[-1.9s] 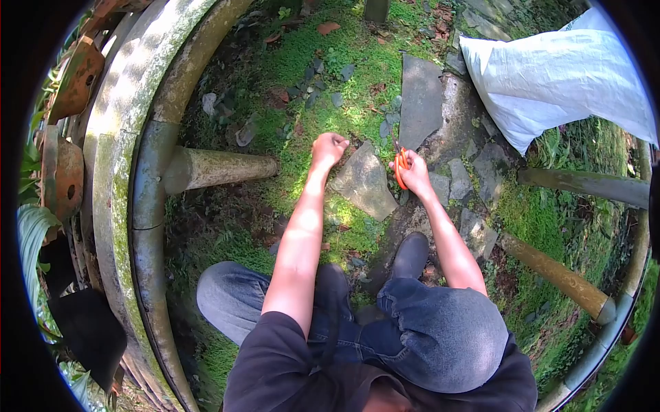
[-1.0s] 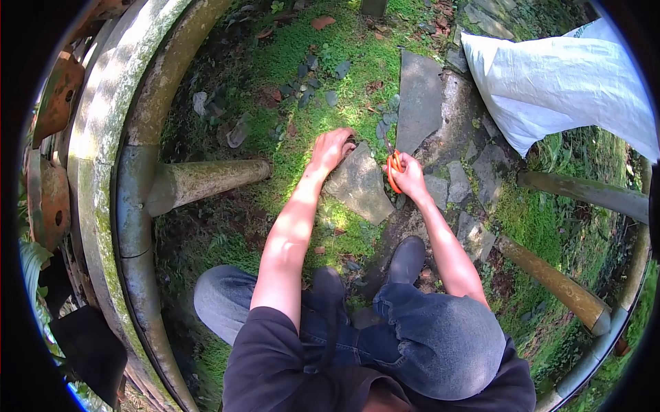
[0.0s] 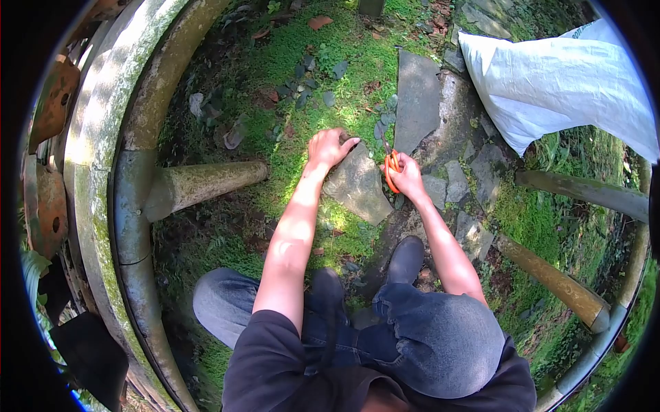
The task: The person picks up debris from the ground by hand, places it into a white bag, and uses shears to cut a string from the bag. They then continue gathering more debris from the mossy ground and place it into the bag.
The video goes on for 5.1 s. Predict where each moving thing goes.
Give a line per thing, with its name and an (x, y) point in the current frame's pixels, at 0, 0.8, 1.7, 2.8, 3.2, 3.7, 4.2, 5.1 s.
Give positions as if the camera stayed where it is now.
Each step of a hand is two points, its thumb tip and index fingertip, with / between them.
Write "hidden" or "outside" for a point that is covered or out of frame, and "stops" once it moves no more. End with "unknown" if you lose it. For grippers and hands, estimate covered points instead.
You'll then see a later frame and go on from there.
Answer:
orange-handled shears: (390, 164) (390, 165) (397, 162) (408, 162) (458, 158) hidden hidden hidden
white woven bag: (557, 87) (557, 87) (557, 87) (557, 87) (557, 87) (565, 78) (554, 78) (578, 142)
handful of dark plant debris: (343, 137) (311, 132) (314, 139) (324, 99) (406, 59) hidden hidden hidden
left hand: (356, 141)/(343, 138) (328, 128)/(323, 132) (320, 123)/(326, 127) (340, 98)/(328, 99) (405, 49)/(406, 68) unknown
right hand: (383, 167)/(389, 164) (384, 166)/(390, 164) (387, 164)/(395, 163) (397, 164)/(406, 165) (444, 160)/(453, 161) unknown

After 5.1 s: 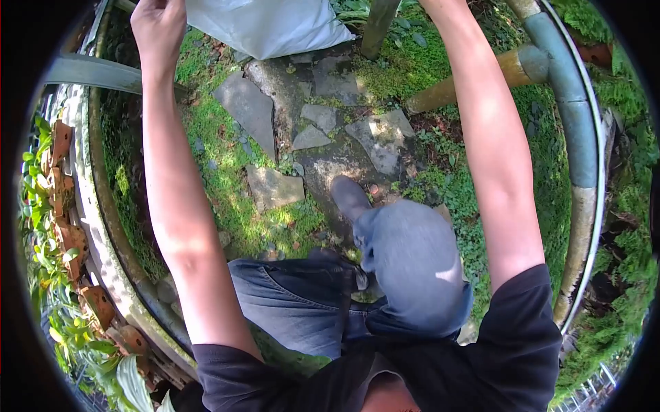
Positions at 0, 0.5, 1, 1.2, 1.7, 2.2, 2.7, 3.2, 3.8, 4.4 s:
orange-handled shears: hidden hidden (620, 189) (593, 236) (504, 296) (413, 243) (380, 256) (357, 266) (367, 263) (368, 261)
white woven bag: (281, 9) (295, 38) (353, 134) (341, 187) (284, 285) (318, 233) stops
handful of dry twigs and leaves: hidden hidden hidden hidden hidden hidden (313, 282) (296, 301) (299, 297) (317, 303)

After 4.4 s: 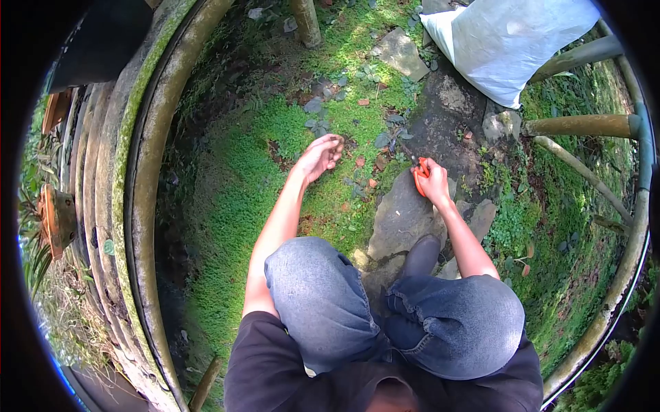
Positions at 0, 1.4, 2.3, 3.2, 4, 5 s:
orange-handled shears: (420, 172) (400, 183) (372, 199) (395, 196) (411, 198) (459, 216)
handful of dry twigs and leaves: (334, 152) (326, 174) (291, 215) hidden (348, 168) (443, 207)
left hand: (338, 140)/(342, 139) (332, 166)/(338, 160) (289, 205)/(294, 218) (317, 182)/(315, 197) (332, 147)/(352, 160) (447, 186)/(447, 201)
right hand: (415, 168)/(423, 169) (391, 183)/(402, 181) (375, 204)/(383, 199) (396, 200)/(404, 197) (395, 204)/(403, 199) (446, 216)/(450, 216)

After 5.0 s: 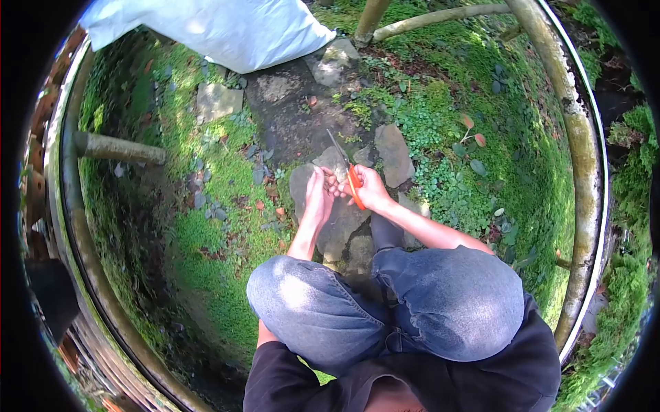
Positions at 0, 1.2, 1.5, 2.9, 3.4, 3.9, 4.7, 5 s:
orange-handled shears: (351, 173) (368, 157) (369, 145) hidden hidden (484, 265) (426, 280) (423, 278)
white woven bag: (222, 27) (222, 27) (222, 27) hidden (317, 78) (335, 244) stops
handful of dry twigs and leaves: (329, 181) (350, 169) (312, 131) hidden hidden hidden hidden hidden
left hand: (313, 165)/(329, 173) (357, 160)/(355, 172) (317, 120)/(322, 134) unknown
right hand: (339, 185)/(345, 179) (360, 163)/(368, 158) (355, 146)/(362, 143) unknown

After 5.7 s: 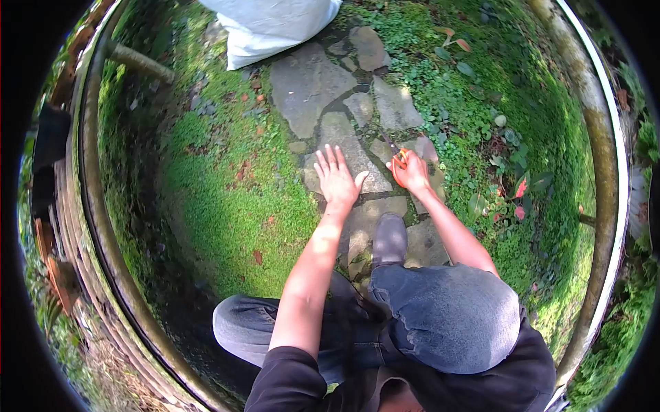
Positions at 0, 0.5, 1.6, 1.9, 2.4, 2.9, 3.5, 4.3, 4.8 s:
orange-handled shears: (399, 158) (354, 149) (260, 237) (235, 183) (259, 155) (308, 153) (262, 200) (260, 193) (261, 189)
thin weed sprig: hidden hidden hidden hidden hidden hidden hidden (225, 227) (244, 218)
left hand: (366, 173)/(335, 146) (358, 194)/(330, 171) (339, 186)/(336, 173) (336, 180)/(329, 163) (313, 176)/(306, 160) (282, 171)/(291, 164) (229, 259)/(226, 266) (228, 225)/(226, 227) (241, 215)/(242, 208)
right hand: (387, 164)/(403, 159) (341, 154)/(359, 149) (262, 252)/(273, 234) (236, 173)/(236, 200) (267, 135)/(256, 165) (299, 167)/(305, 164) (268, 208)/(270, 201) (261, 205)/(264, 198) (260, 202)/(262, 195)

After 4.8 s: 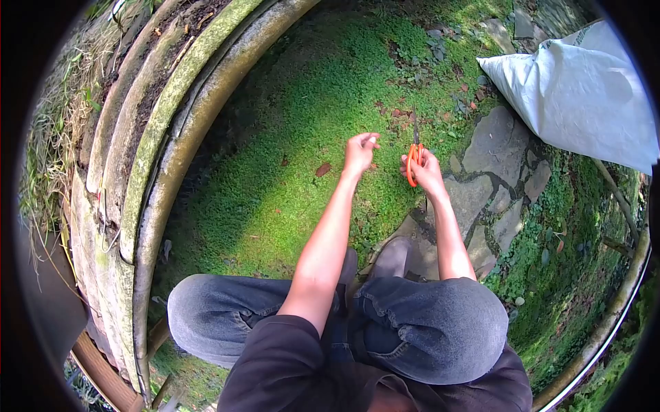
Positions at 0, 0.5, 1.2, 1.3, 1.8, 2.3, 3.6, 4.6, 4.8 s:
orange-handled shears: (416, 151) (441, 161) (529, 211) (578, 216) hidden hidden (445, 389) (385, 382) (372, 375)
white woven bag: (580, 98) (580, 98) (580, 98) (580, 98) (577, 94) (573, 110) (513, 281) (415, 291) (419, 261)
thin weed sprig: (370, 141) (408, 151) (541, 109) (610, 80) hidden hidden hidden hidden hidden
left hand: (375, 138)/(378, 135) (411, 147)/(411, 146) (543, 113)/(542, 112) (612, 90)/(613, 93) unknown
right hand: (403, 156)/(407, 154) (429, 161)/(433, 161) (518, 205)/(523, 209) (572, 205)/(574, 209) unknown

